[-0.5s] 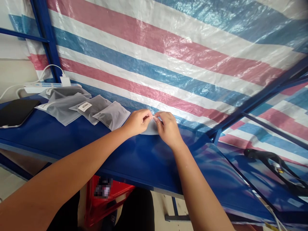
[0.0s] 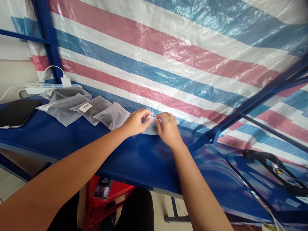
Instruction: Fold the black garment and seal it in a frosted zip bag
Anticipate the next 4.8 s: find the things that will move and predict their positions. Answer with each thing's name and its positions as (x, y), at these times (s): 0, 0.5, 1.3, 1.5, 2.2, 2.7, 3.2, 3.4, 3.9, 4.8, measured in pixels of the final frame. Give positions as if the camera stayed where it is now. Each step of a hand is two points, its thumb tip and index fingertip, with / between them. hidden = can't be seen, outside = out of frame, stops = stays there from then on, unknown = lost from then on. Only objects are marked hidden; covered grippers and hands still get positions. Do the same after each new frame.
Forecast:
frosted zip bag with black garment: (151, 126) (150, 127) (149, 121) (149, 120) (147, 121) (146, 123) (145, 125) (144, 125) (144, 124) (147, 134)
left hand: (151, 119)/(151, 117) (151, 118)/(152, 122) (139, 107)/(139, 110) (137, 107)/(137, 110) (136, 107)/(135, 110) (136, 108)/(131, 115) (137, 108)/(131, 116) (135, 108)/(130, 115) (134, 108)/(131, 115) (142, 112)/(143, 111)
right hand: (157, 120)/(155, 119) (155, 120)/(153, 120) (166, 120)/(165, 121) (167, 120)/(166, 121) (166, 121)/(166, 120) (164, 119)/(164, 122) (159, 123)/(160, 129) (158, 125)/(160, 129) (159, 122)/(161, 125) (156, 134)/(159, 136)

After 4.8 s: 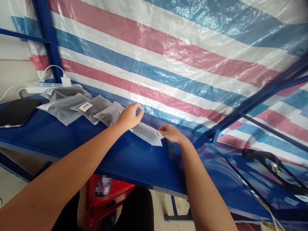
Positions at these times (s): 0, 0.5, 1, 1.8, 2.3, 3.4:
left hand: (142, 111)/(142, 110) (146, 127)/(148, 129) (150, 123)/(151, 123) (135, 102)/(139, 108) (140, 111)/(140, 116) (136, 115)/(140, 114)
right hand: (156, 133)/(159, 135) (146, 123)/(144, 118) (141, 131)/(143, 120) (135, 133)/(134, 121) (139, 128)/(139, 119) (155, 124)/(157, 122)

